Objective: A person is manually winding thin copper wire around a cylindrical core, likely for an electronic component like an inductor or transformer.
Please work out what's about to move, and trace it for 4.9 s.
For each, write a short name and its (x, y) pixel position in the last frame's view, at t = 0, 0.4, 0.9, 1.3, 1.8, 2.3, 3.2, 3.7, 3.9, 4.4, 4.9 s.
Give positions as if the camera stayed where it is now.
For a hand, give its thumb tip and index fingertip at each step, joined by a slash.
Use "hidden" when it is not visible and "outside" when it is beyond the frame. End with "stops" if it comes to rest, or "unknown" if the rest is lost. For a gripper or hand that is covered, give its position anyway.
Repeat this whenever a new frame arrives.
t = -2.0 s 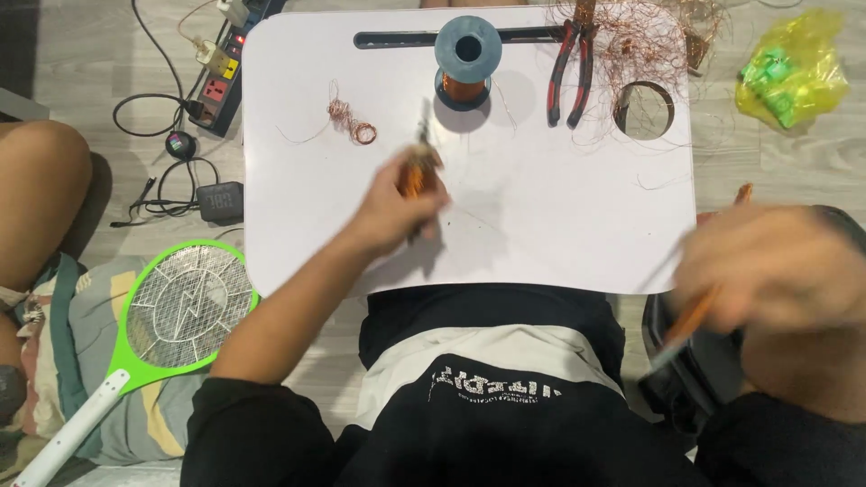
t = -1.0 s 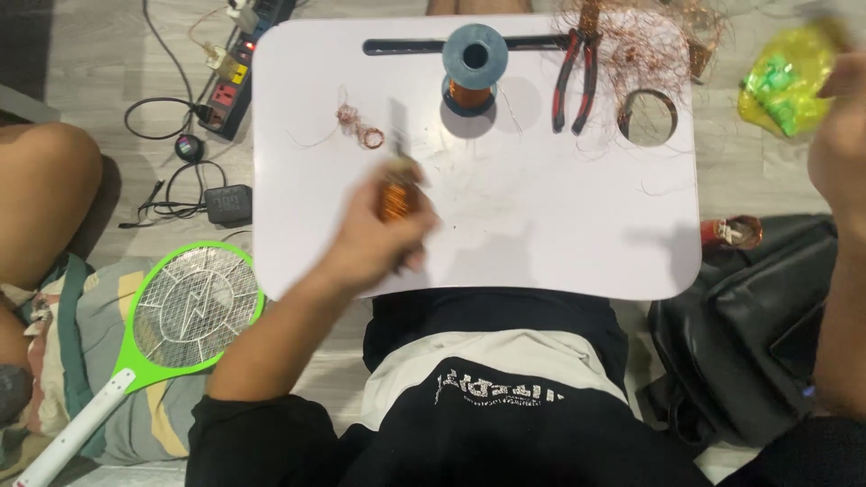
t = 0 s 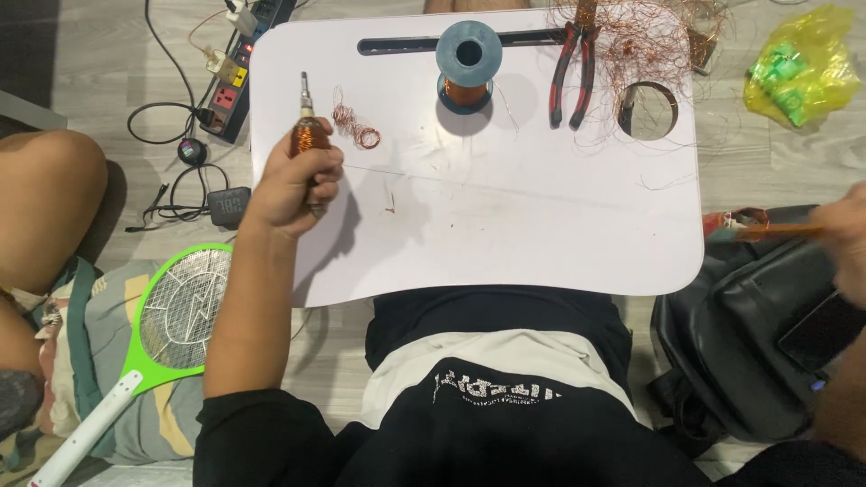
copper-wound motor armature: (310, 142) (279, 142) (277, 136) (279, 141) (278, 141) (307, 153) (250, 127) (305, 179) (314, 205) (321, 158) (307, 139)
flat stick wrapped in copper wire: (805, 227) (775, 172) (783, 172) (778, 185) (753, 209) (753, 175) (749, 209) (749, 193) (749, 187) (760, 258) (734, 241)
left hand: (333, 160)/(325, 128) (306, 164)/(297, 128) (302, 156)/(295, 123) (306, 157)/(295, 126) (302, 157)/(292, 126) (334, 169)/(325, 139) (290, 132)/(266, 106) (340, 204)/(328, 164) (346, 242)/(343, 195) (334, 176)/(332, 131) (319, 128)/(307, 104)
right hand: (829, 208)/(822, 237) (740, 170)/(758, 161) (735, 177)/(736, 146) (735, 164)/(746, 160) (697, 173)/(707, 182) (709, 145)/(725, 142) (690, 194)/(691, 180) (717, 155)/(716, 151) (723, 149)/(720, 148) (732, 270)/(718, 259) (673, 232)/(689, 229)

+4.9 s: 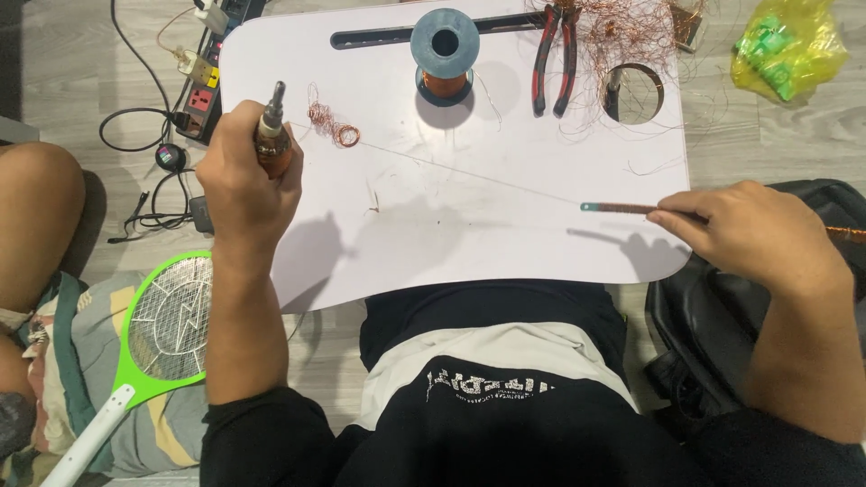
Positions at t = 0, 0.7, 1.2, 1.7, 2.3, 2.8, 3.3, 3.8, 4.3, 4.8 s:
copper-wound motor armature: (273, 146) (202, 136) (426, 155) (471, 152) (456, 153) (478, 174) (465, 168) (441, 151) (437, 149) (426, 144)
flat stick wrapped in copper wire: (731, 219) (714, 174) (667, 160) (621, 196) (618, 196) (615, 214) (585, 229) (603, 210) (637, 221) (683, 203)
left hand: (286, 133)/(268, 110) (229, 135)/(205, 101) (464, 182)/(452, 150) (505, 159)/(497, 139) (497, 171)/(485, 132) (505, 159)/(502, 150) (509, 166)/(492, 147) (484, 157)/(462, 131) (483, 158)/(460, 123) (466, 153)/(451, 122)
right hand: (666, 214)/(684, 209) (697, 166)/(683, 164) (642, 144)/(634, 146) (569, 191)/(559, 190) (574, 194)/(564, 192) (554, 194)/(546, 203) (540, 225)/(522, 230) (573, 201)/(563, 200) (601, 211)/(583, 201) (642, 179)/(634, 162)

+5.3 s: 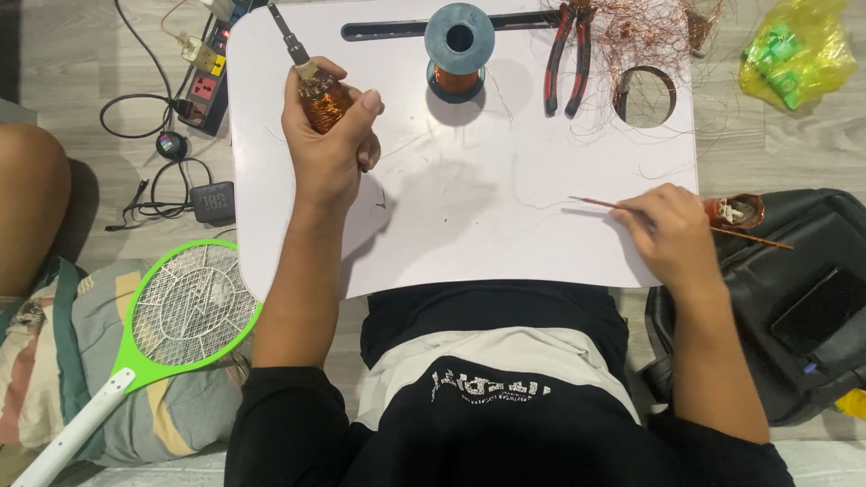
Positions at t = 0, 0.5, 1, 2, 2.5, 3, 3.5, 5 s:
copper-wound motor armature: (325, 103) (368, 121) (381, 119) (408, 137) (412, 138) (409, 133) (423, 127) (422, 110)
flat stick wrapped in copper wire: (679, 222) (665, 208) stops
left hand: (372, 97)/(340, 74) (405, 120)/(384, 95) (416, 119)/(395, 98) (404, 102)/(421, 110) (417, 114)/(419, 110) (418, 117)/(433, 109) (393, 92)/(439, 101) (422, 126)/(422, 76)
right hand: (618, 214)/(624, 208) (611, 186)/(607, 175) (427, 198)/(437, 140) (463, 146)/(468, 146) (459, 141)/(465, 154) (460, 141)/(466, 156) (464, 146)/(464, 147) (477, 125)/(477, 125)

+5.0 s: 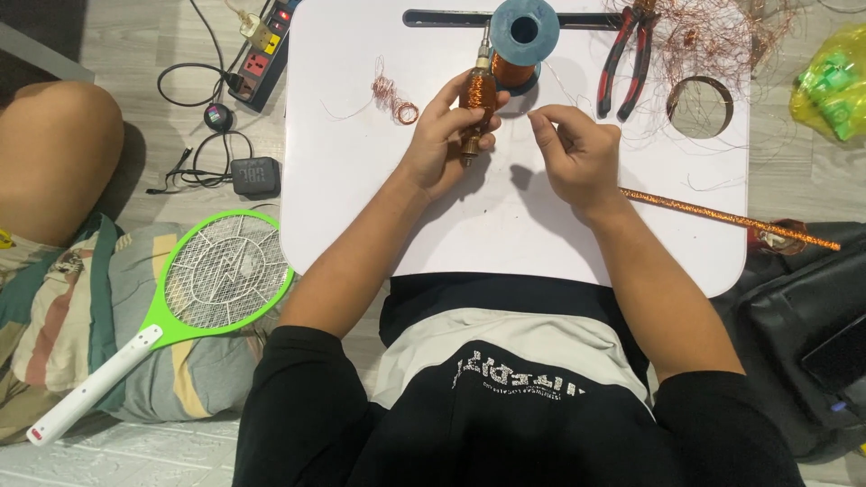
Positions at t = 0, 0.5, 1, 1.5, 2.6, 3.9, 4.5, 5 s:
copper-wound motor armature: (478, 99) (495, 110) (503, 122) (500, 125) (497, 102) (492, 119) (500, 122) (515, 128)
left hand: (477, 114)/(481, 66) (479, 98)/(511, 101) (487, 109)/(516, 97) (499, 121)/(517, 95) (482, 106)/(512, 89) (458, 92)/(506, 91) (476, 108)/(513, 90) (524, 158)/(525, 91)
right hand: (534, 118)/(533, 119) (550, 143)/(525, 138) (507, 152)/(510, 143) (511, 149)/(518, 137) (545, 130)/(539, 130) (499, 162)/(517, 133) (513, 148)/(518, 134) (535, 133)/(538, 124)

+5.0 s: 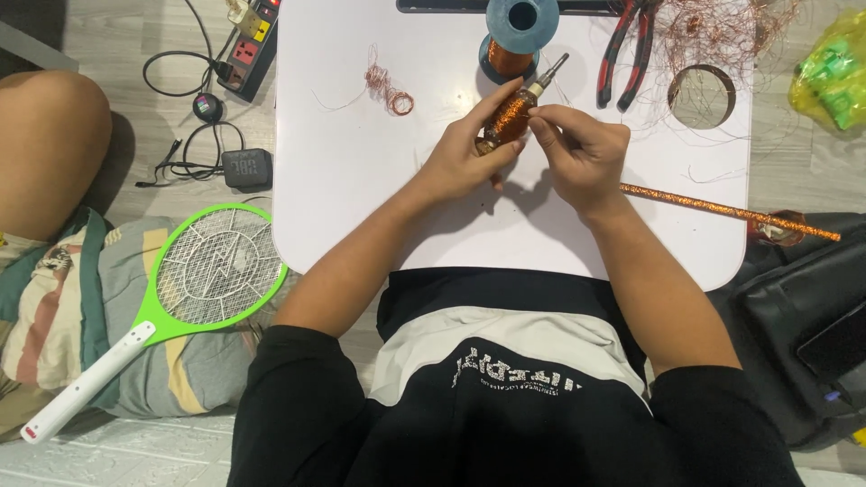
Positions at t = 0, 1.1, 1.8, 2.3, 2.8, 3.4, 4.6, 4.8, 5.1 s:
copper-wound motor armature: (510, 118) (496, 97) (468, 71) (477, 76) (471, 71) (441, 54) (354, 19) (355, 18) (380, 25)
left hand: (520, 149)/(521, 79) (487, 106)/(491, 66) (452, 79)/(475, 66) (461, 86)/(483, 66) (462, 84)/(475, 60) (430, 63)/(448, 53) (337, 33)/(363, 19) (337, 35)/(358, 18) (367, 41)/(380, 15)
right hand: (532, 122)/(534, 113) (532, 123)/(536, 118) (509, 160)/(515, 162) (617, 82)/(621, 88) (709, 95)/(708, 89) (727, 112)/(720, 103) (849, 276)/outside (810, 242)/(794, 229) (654, 200)/(652, 195)

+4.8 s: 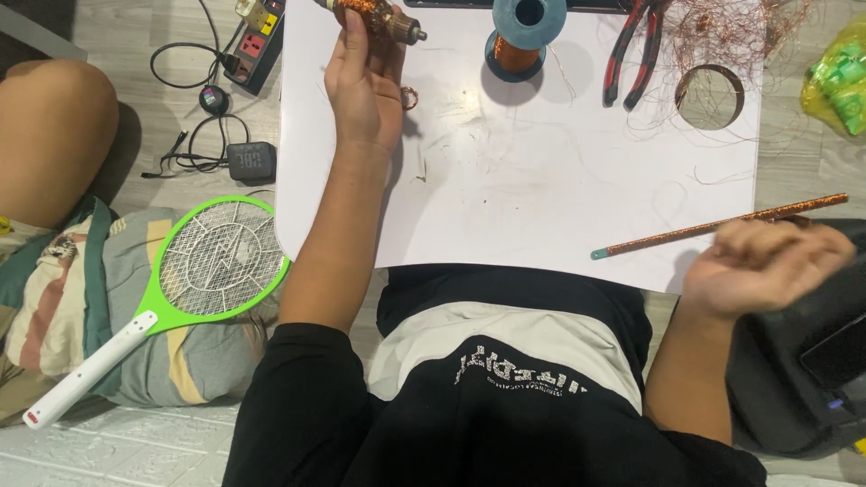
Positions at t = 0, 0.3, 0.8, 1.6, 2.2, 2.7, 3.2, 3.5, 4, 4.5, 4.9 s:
copper-wound motor armature: (368, 11) (394, 18) (465, 60) (427, 30) (400, 15) (437, 40) (476, 59) (456, 50) (452, 47) (459, 55) (482, 67)
left hand: (350, 28)/(371, 10) (380, 34)/(395, 8) (460, 83)/(467, 33) (417, 46)/(429, 20) (380, 32)/(397, 7) (424, 56)/(437, 25) (480, 79)/(482, 39) (451, 62)/(465, 42) (434, 56)/(460, 34) (460, 66)/(467, 49) (487, 85)/(486, 47)
right hand: (826, 249)/(809, 236) (666, 203)/(664, 197) (586, 151)/(583, 98) (540, 170)/(526, 171) (658, 198)/(632, 197) (630, 177)/(578, 125) (525, 135)/(537, 69) (529, 143)/(514, 138) (582, 108)/(584, 107) (552, 95)/(543, 116) (509, 129)/(516, 85)

